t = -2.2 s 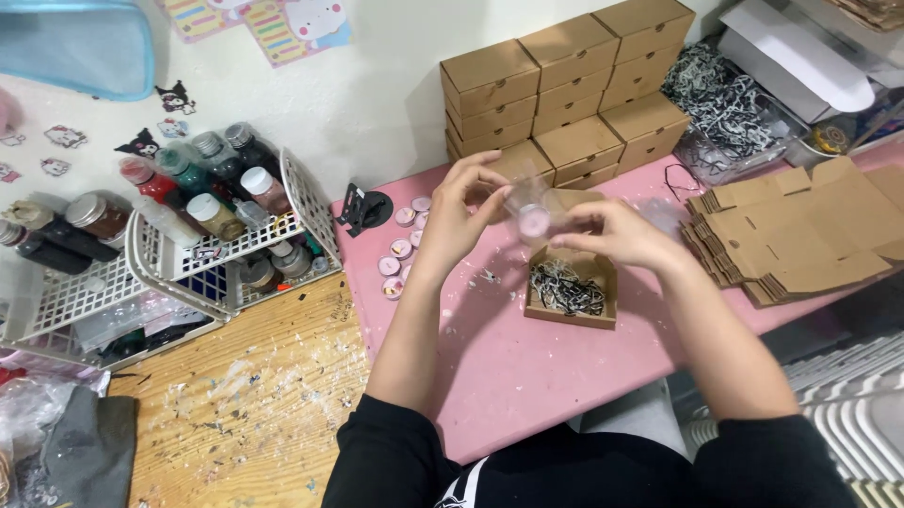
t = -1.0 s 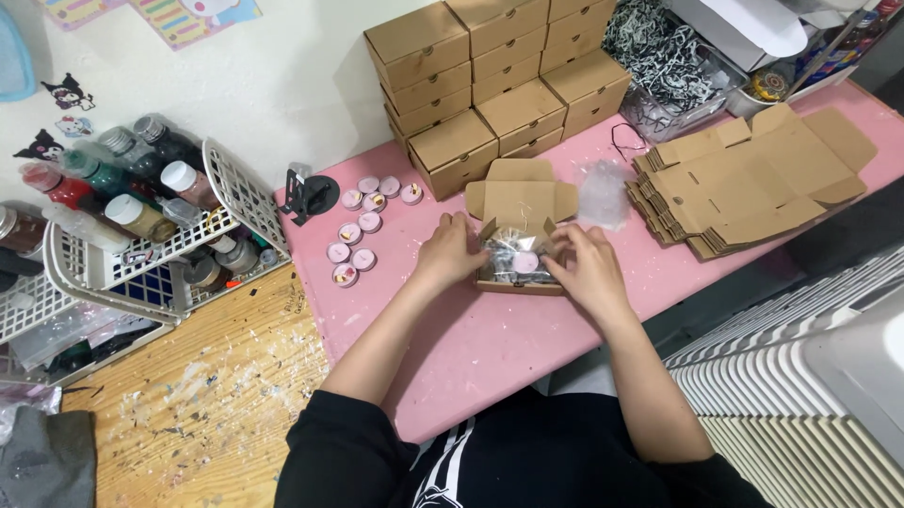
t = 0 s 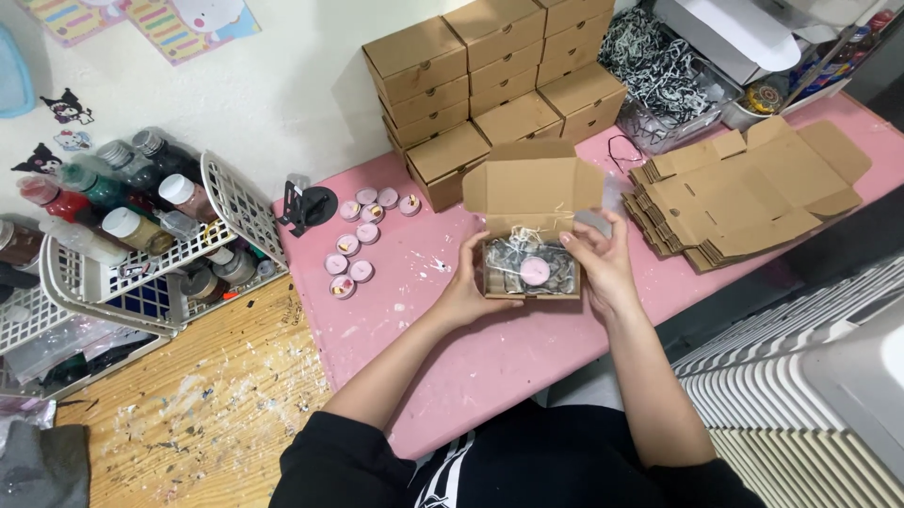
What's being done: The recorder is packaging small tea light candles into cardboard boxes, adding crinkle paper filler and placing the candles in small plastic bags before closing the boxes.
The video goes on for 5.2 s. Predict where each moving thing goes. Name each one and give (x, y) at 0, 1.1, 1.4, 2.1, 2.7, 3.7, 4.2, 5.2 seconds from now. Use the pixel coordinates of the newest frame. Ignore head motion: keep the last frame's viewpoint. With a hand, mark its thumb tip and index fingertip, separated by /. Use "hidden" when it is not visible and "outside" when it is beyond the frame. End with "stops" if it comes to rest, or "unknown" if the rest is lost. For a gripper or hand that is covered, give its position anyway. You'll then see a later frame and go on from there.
small brown cardboard box: (531, 254) (514, 245) (511, 247) (517, 235) (586, 74) stops
pink tea light in a clear bag: (534, 270) (514, 254) hidden hidden hidden hidden hidden hidden
foldable brown cardboard box: (749, 185) (749, 185) (749, 185) (749, 185) (749, 185) (749, 185) (755, 175) (514, 199)
left hand: (519, 306)/(488, 230) (507, 278)/(463, 223) (489, 256)/(468, 223) (506, 276)/(487, 234) (550, 143)/(543, 100) (589, 159)/(584, 114) (659, 210)/(666, 188) (500, 253)/(463, 185)
right hand: (570, 238)/(585, 214) (547, 236)/(548, 223) (539, 259)/(540, 224) (541, 250)/(539, 226) (622, 62)/(630, 44) (650, 147)/(661, 129) (666, 180)/(678, 175) (537, 300)/(537, 261)

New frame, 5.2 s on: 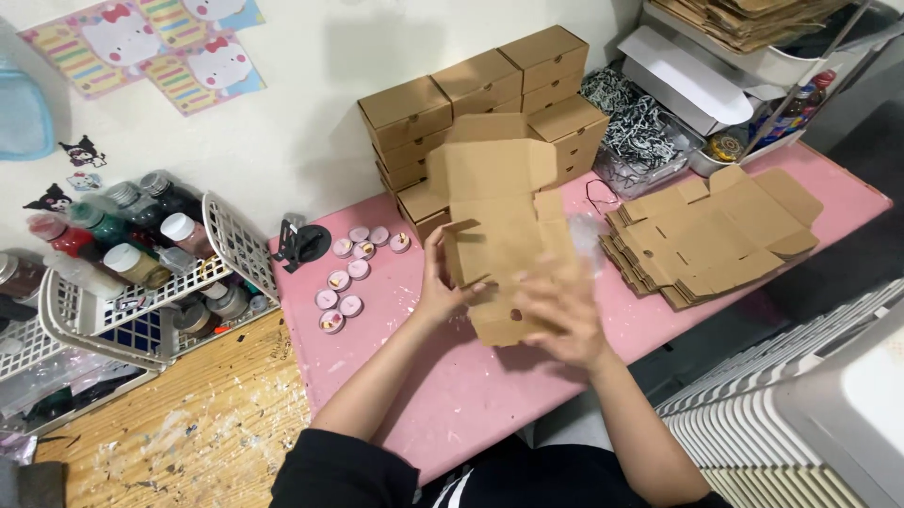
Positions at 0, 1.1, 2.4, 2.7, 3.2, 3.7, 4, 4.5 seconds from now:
foldable brown cardboard box: (501, 240) (510, 269) (508, 264) (509, 292) (507, 291) (512, 306) stops
left hand: (489, 291)/(453, 227) (467, 368)/(461, 240) (481, 296)/(470, 263) (473, 296)/(467, 281) (478, 288)/(455, 288) (586, 194)/(564, 177) (635, 164)/(633, 118) (644, 117)/(649, 111)
right hand: (524, 336)/(523, 298) (547, 304)/(553, 247) (531, 291)/(533, 262) (548, 307)/(550, 303) (544, 283)/(548, 278) (639, 159)/(672, 142) (653, 132)/(661, 126) (644, 149)/(648, 134)

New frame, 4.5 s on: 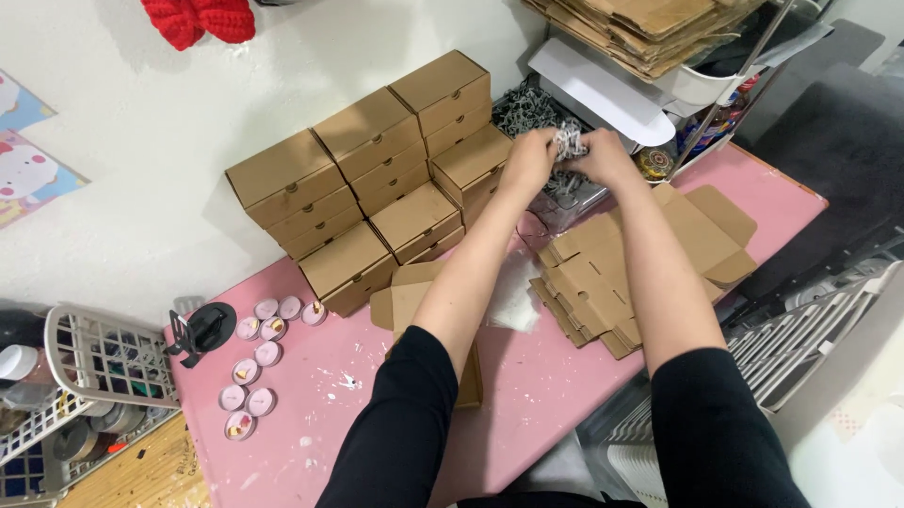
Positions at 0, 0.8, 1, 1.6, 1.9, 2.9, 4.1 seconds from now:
small brown cardboard box: (470, 159) (470, 159) (470, 159) (470, 159) (470, 159) (495, 137) (468, 164)
bunch of black and white crinkle paper: (569, 141) (511, 99) (460, 110) (416, 359) (435, 372) (418, 379) (418, 379)
left hand: (557, 142)/(562, 135) (490, 80)/(507, 64) (438, 91)/(457, 73) (408, 317)/(426, 314) (413, 355)/(440, 319) (384, 259)/(361, 230) (338, 269)/(312, 265)
right hand: (566, 170)/(569, 153) (583, 164)/(579, 155) (574, 167)/(564, 148) (582, 160)/(578, 158) (594, 144)/(598, 119) (527, 138)/(532, 134) (479, 155)/(501, 139)

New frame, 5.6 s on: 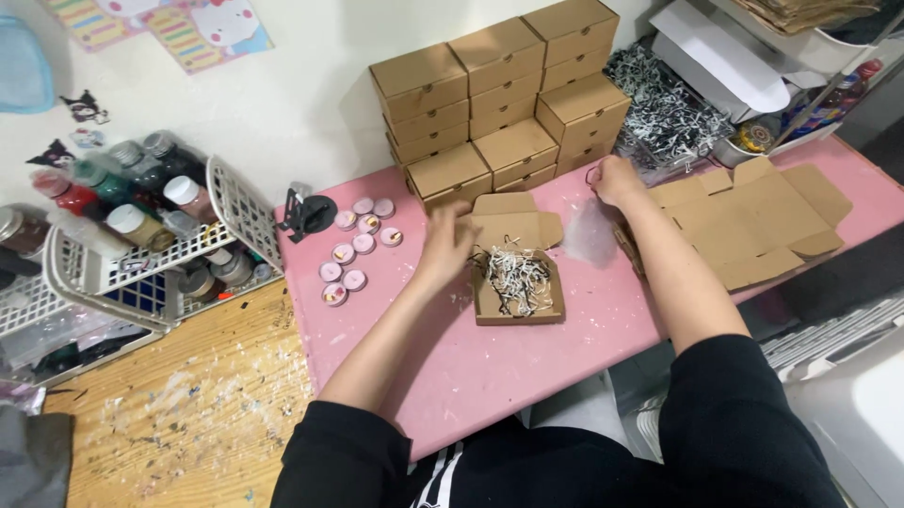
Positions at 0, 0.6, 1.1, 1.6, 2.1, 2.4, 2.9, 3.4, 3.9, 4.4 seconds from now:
bunch of black and white crinkle paper: (516, 278) (514, 286) (513, 294) (525, 288) (521, 288) (517, 300) stops
small clear plastic bag: hidden hidden (590, 233) (592, 226) (586, 235) (544, 229) (487, 255) (472, 251) (473, 253) (471, 263)
left hand: (477, 230)/(466, 206) (507, 337)/(500, 304) (516, 329)/(505, 294) (528, 323)/(515, 290) (512, 296)/(504, 261) (511, 246)/(455, 192) (473, 248)/(465, 226) (468, 249)/(440, 220) (466, 245)/(454, 234) (466, 257)/(460, 242)
right hand: (595, 181)/(597, 180) (531, 266)/(521, 251) (538, 308)/(519, 275) (578, 256)/(584, 233) (599, 229)/(596, 227) (579, 209)/(571, 208) (503, 256)/(503, 203) (486, 253)/(469, 212) (484, 250)/(477, 225) (476, 254)/(479, 234)

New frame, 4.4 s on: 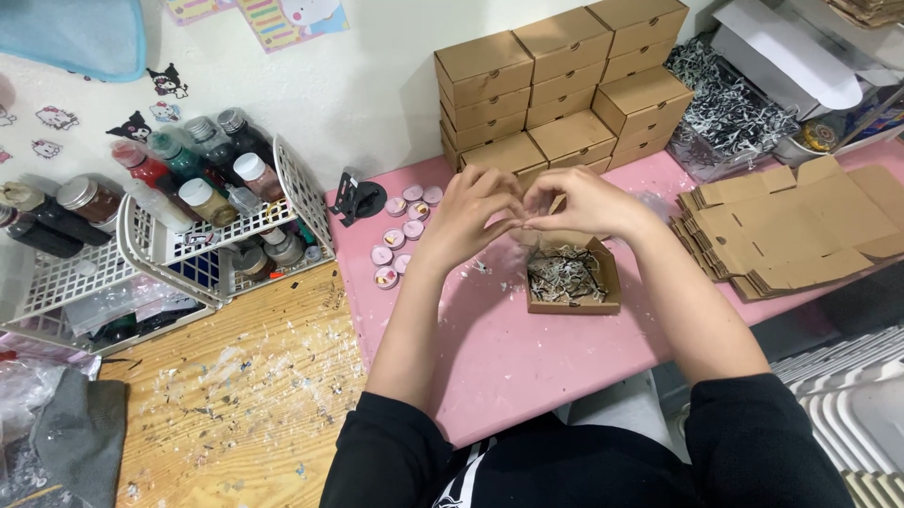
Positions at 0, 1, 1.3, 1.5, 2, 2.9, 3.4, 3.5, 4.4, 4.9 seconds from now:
small clear plastic bag: (527, 234) (439, 183) (478, 198) (492, 215) (510, 239) (551, 252) (566, 227) (566, 222) (566, 275) (567, 281)
pink tea light candle: hidden (475, 209) (516, 156) (494, 188) (514, 201) (546, 227) (560, 231) (561, 227) (565, 279) (562, 288)
left hand: (520, 229)/(516, 214) (430, 186)/(424, 180) (473, 213)/(470, 206) (497, 227)/(494, 217) (509, 218)/(504, 211) (545, 227)/(558, 197) (546, 216)/(541, 208) (546, 213)/(539, 207) (539, 269)/(533, 250) (551, 316)/(539, 248)
right hand: (528, 228)/(532, 210) (475, 224)/(476, 206) (523, 176)/(510, 140) (513, 200)/(480, 175) (542, 205)/(511, 182) (567, 228)/(557, 206) (579, 226)/(572, 211) (585, 235)/(578, 222) (586, 277)/(591, 262) (606, 257)/(598, 256)

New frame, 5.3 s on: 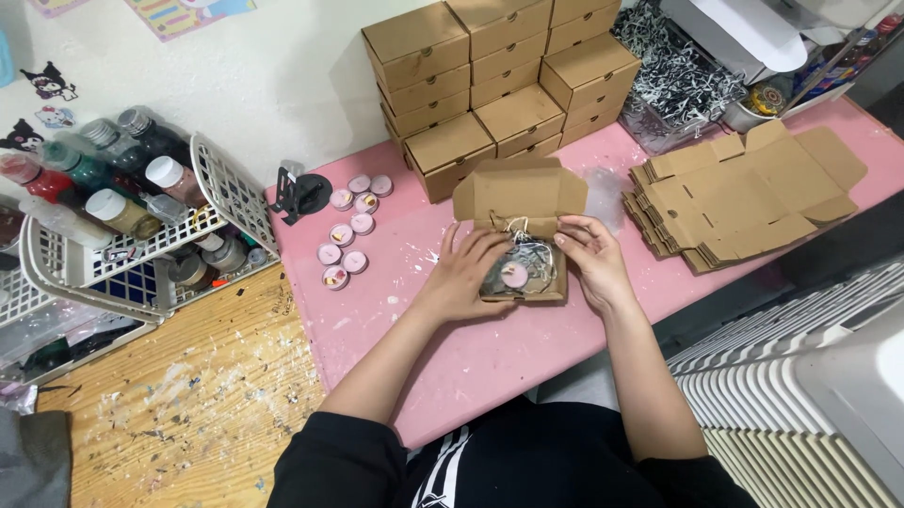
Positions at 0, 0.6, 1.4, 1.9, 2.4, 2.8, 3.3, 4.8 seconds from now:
foldable brown cardboard box: (523, 260) (519, 258) (520, 250) (515, 232) (512, 230) (508, 233) (501, 233) (504, 219)
bunch of black and white crinkle paper: (527, 257) (529, 260) (519, 258) (512, 235) (511, 233) hidden hidden hidden
small clear plastic bag: (518, 271) (531, 268) (515, 256) (508, 243) (506, 240) hidden hidden hidden
pink tea light candle: (514, 275) (514, 267) (515, 256) (505, 247) (504, 244) hidden hidden hidden
left hand: (513, 309)/(509, 244) (530, 283)/(513, 269) (509, 282)/(453, 204) (502, 263)/(462, 209) (502, 262)/(458, 214) (501, 258)/(455, 210) (482, 246)/(457, 220) (477, 238)/(457, 205)
right hand: (560, 240)/(564, 219) (557, 238)/(559, 221) (559, 229)/(582, 200) (543, 216)/(550, 217) (531, 240)/(556, 191) (526, 238)/(548, 195) (526, 244)/(533, 218) (541, 225)/(545, 203)

